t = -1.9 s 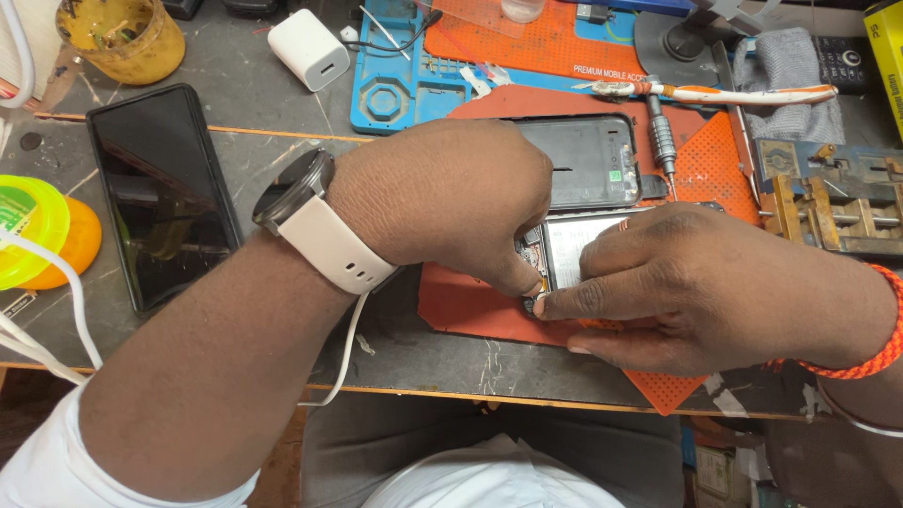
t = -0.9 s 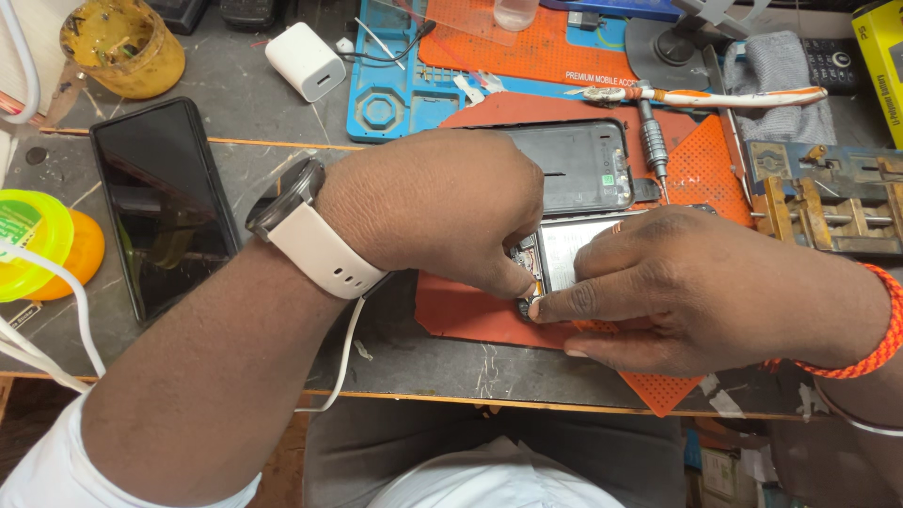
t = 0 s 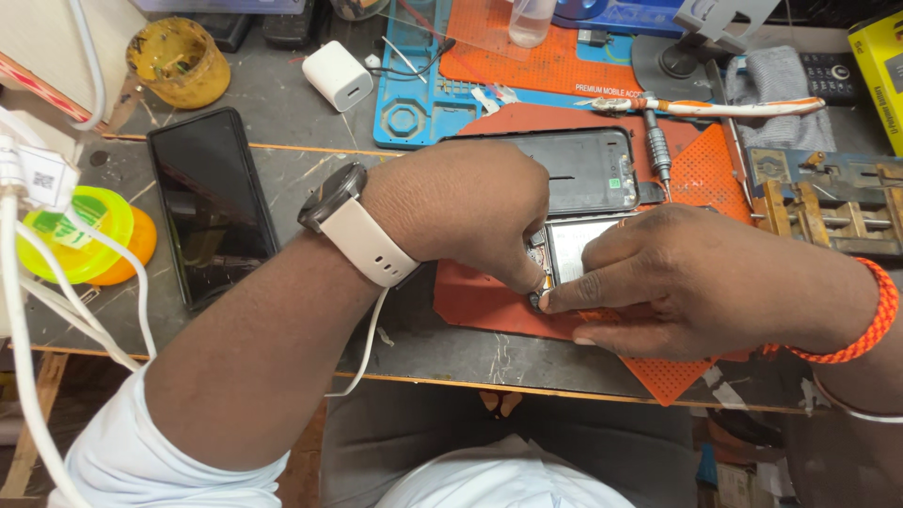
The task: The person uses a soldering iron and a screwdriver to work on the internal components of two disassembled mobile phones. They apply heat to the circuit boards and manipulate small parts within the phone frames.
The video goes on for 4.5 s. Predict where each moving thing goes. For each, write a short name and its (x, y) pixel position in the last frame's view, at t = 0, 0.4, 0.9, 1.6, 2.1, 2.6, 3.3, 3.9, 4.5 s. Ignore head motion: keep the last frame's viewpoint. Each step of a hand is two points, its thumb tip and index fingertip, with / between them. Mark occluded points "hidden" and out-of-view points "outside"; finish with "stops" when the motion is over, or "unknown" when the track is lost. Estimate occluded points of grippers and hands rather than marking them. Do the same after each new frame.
opened phone with silver battery: (576, 254) (577, 252) (585, 250) (615, 223) (584, 231) (590, 240) (613, 271) (611, 272) (592, 273)
left hand: (529, 302)/(497, 250) (525, 299)/(489, 250) (517, 287)/(488, 246) (538, 261)/(503, 222) (516, 252)/(482, 227) (540, 240)/(499, 201) (522, 247)/(532, 231) (516, 236)/(528, 225) (515, 235)/(516, 222)
right hand: (590, 345)/(549, 314) (588, 349)/(547, 314) (582, 353)/(541, 305) (597, 317)/(555, 264) unknown

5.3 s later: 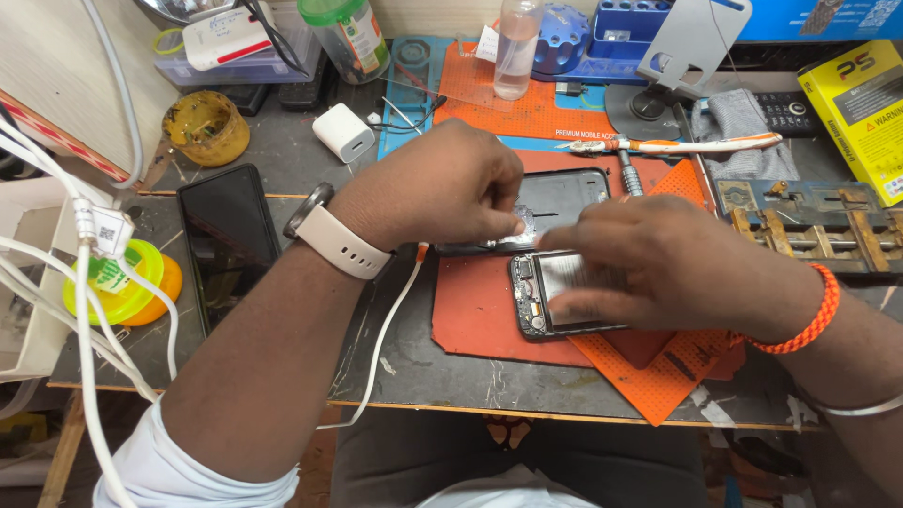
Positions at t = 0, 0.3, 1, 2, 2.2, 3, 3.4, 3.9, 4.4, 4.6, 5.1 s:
black phone back cover: (536, 209) (536, 209) (536, 209) (516, 195) (510, 195) (541, 189) stops
opened phone with silver battery: (581, 285) (613, 292) (613, 292) (613, 292) (613, 292) (613, 292) (613, 292) (590, 298) (590, 300) (591, 301) (583, 295)
small black plastic cover plate: hidden hidden (638, 223) (608, 225) (608, 209) (547, 287) (531, 302) stops
left hand: (511, 234)/(488, 213) (492, 210)/(486, 195) (491, 130)/(469, 124) (481, 163)/(466, 156) (498, 157)/(472, 144) (532, 271)/(508, 259) (518, 283)/(478, 260) (515, 264)/(479, 240) (514, 267)/(473, 233) (501, 274)/(464, 236) (513, 269)/(474, 235)
right hand: (566, 307)/(549, 249) (595, 210)/(601, 179) (678, 116)/(686, 105) (632, 236)/(648, 216) (640, 225)/(657, 209) (570, 255)/(562, 243) (539, 269)/(534, 247) (557, 351)/(569, 299) (560, 346)/(567, 305) (560, 347)/(554, 298) (549, 332)/(532, 271)

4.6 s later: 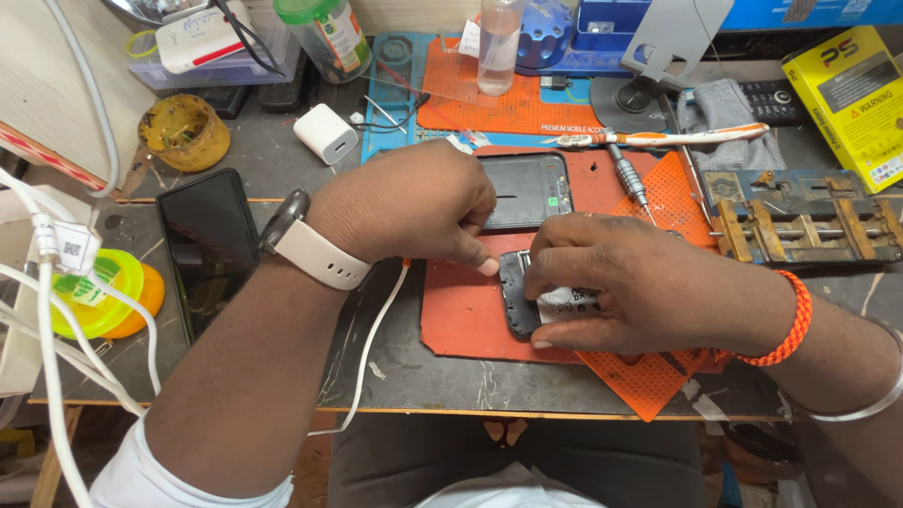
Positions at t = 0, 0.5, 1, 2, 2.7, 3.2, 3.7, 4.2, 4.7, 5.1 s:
opened phone with silver battery: (573, 301) (565, 294) (566, 296) (543, 265) (567, 298) (566, 295) (557, 294) stops
left hand: (482, 275)/(442, 237) (494, 270)/(453, 235) (496, 276)/(453, 237) (503, 281)/(470, 245) (492, 256)/(464, 237) (498, 257)/(455, 239) (500, 238)/(448, 220) (495, 256)/(453, 228) (498, 271)/(459, 236) (497, 262)/(460, 228)
right hand: (543, 349)/(536, 299) (531, 334)/(512, 271) (524, 336)/(511, 260) (531, 337)/(536, 307) (530, 343)/(520, 270) (524, 342)/(513, 266) (527, 346)/(501, 241) (526, 345)/(522, 245) stops

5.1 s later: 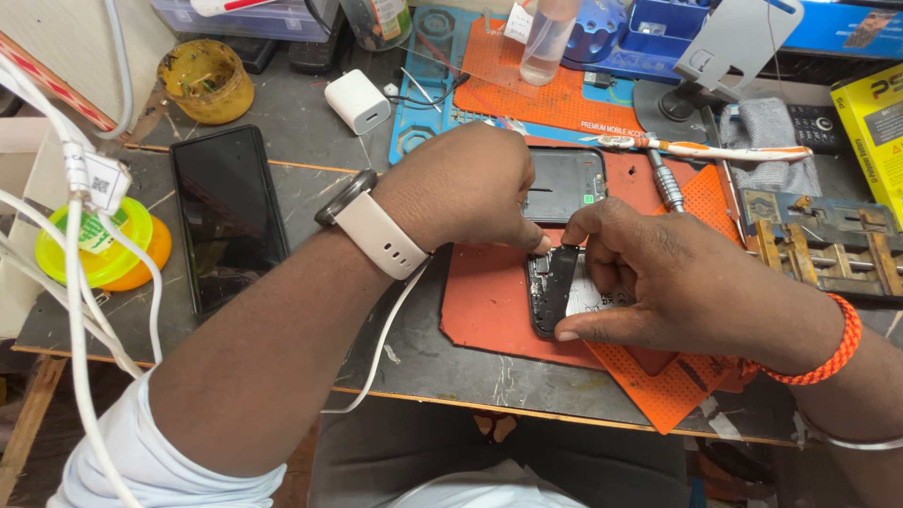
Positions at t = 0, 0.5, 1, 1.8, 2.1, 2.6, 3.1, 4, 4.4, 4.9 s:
black phone back cover: (557, 183) (557, 183) (557, 183) (557, 183) (557, 183) (557, 183) (557, 183) (557, 183) (557, 183) (521, 187)
opened phone with silver battery: (588, 294) (587, 293) (593, 289) (585, 286) (574, 265) (574, 262) (574, 288) (632, 289) (634, 296) (634, 296)
silver precision screwdriver: (667, 185) (667, 185) (667, 185) (667, 185) (667, 185) (667, 185) (667, 185) (667, 185) (660, 176) (713, 183)
white and orange toothbrush: (704, 150) (704, 150) (704, 150) (704, 150) (704, 150) (704, 150) (704, 150) (704, 150) (704, 150) (695, 170)
left hand: (532, 256)/(496, 215) (535, 254)/(505, 214) (533, 230)/(492, 202) (519, 262)/(493, 224) (517, 261)/(494, 223) (517, 259)/(489, 226) (518, 257)/(492, 226) (525, 262)/(495, 221) (523, 216)/(491, 192) (501, 127)/(468, 121)
right hand: (559, 346)/(568, 242) (559, 343)/(562, 243) (559, 340)/(542, 241) (557, 326)/(552, 262) (559, 333)/(547, 306) (567, 336)/(557, 321) (558, 330)/(554, 315) (650, 203)/(674, 164) (660, 194)/(690, 143) (701, 191)/(718, 166)

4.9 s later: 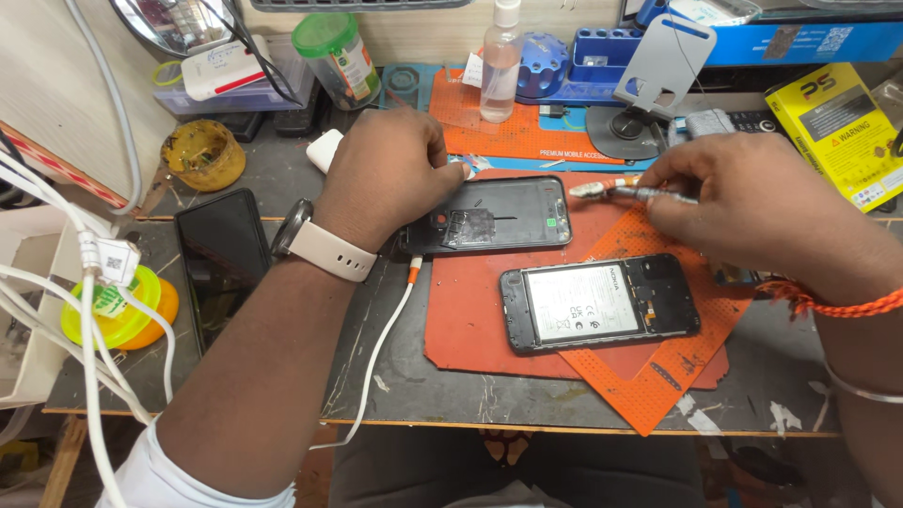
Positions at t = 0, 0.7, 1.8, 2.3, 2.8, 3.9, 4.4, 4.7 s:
black phone back cover: (487, 216) (488, 216) (502, 211) (503, 209) (536, 208) (533, 199) stops
silver precision screwdriver: (652, 193) (651, 119) (581, 178) (566, 187) (599, 166) (604, 172) (618, 175) (579, 240)
white and orange toothbrush: (628, 185) (642, 161) stops
left hand: (461, 167)/(432, 165) (457, 190)/(442, 177) (476, 171)/(459, 168) (494, 167)/(473, 161) (527, 220)/(531, 189) (531, 219)/(525, 203) (511, 272)/(528, 173) (506, 299)/(521, 177)
right hand: (643, 202)/(658, 178) (673, 122)/(636, 128) (580, 203)/(593, 125) (567, 209)/(582, 165) (598, 188)/(634, 136) (601, 195)/(637, 148) (603, 203)/(642, 129) (575, 271)/(582, 192)

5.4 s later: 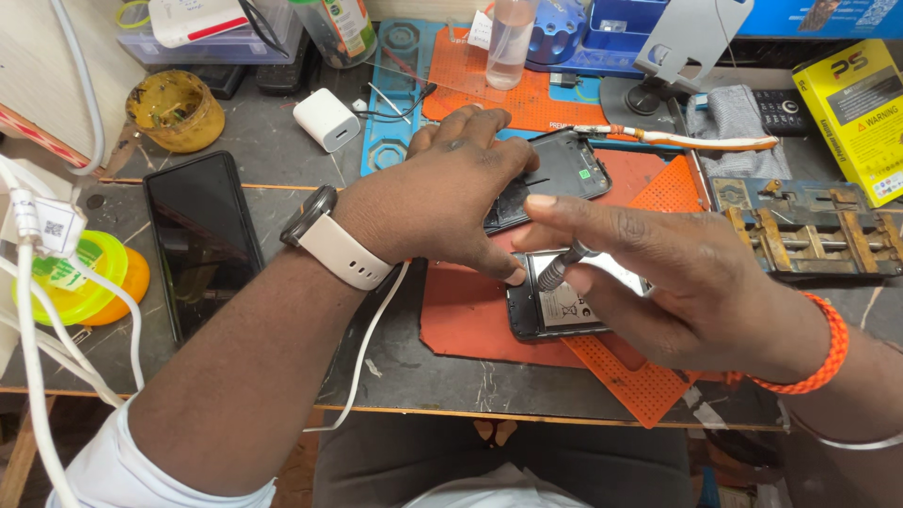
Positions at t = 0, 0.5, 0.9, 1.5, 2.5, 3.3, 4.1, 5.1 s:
opened phone with silver battery: (593, 296) (596, 281) (580, 293) (584, 286) (581, 288) (542, 298) (542, 298) (587, 290)
silver precision screwdriver: (557, 270) (559, 262) (555, 266) (547, 265) (543, 272) (493, 256) (626, 150) (583, 273)
left hand: (511, 289)/(528, 165) (509, 286)/(527, 168) (503, 278)/(522, 171) (506, 277)/(525, 165) (507, 278)/(523, 161) (483, 119)/(481, 89) (526, 205)/(538, 172) (508, 296)/(549, 161)
right hand: (567, 297)/(547, 208) (553, 303)/(532, 198) (551, 309)/(526, 212) (549, 310)/(524, 225) (543, 316)/(528, 247) (526, 271)/(519, 249) (651, 153)/(681, 122) (602, 270)/(598, 221)

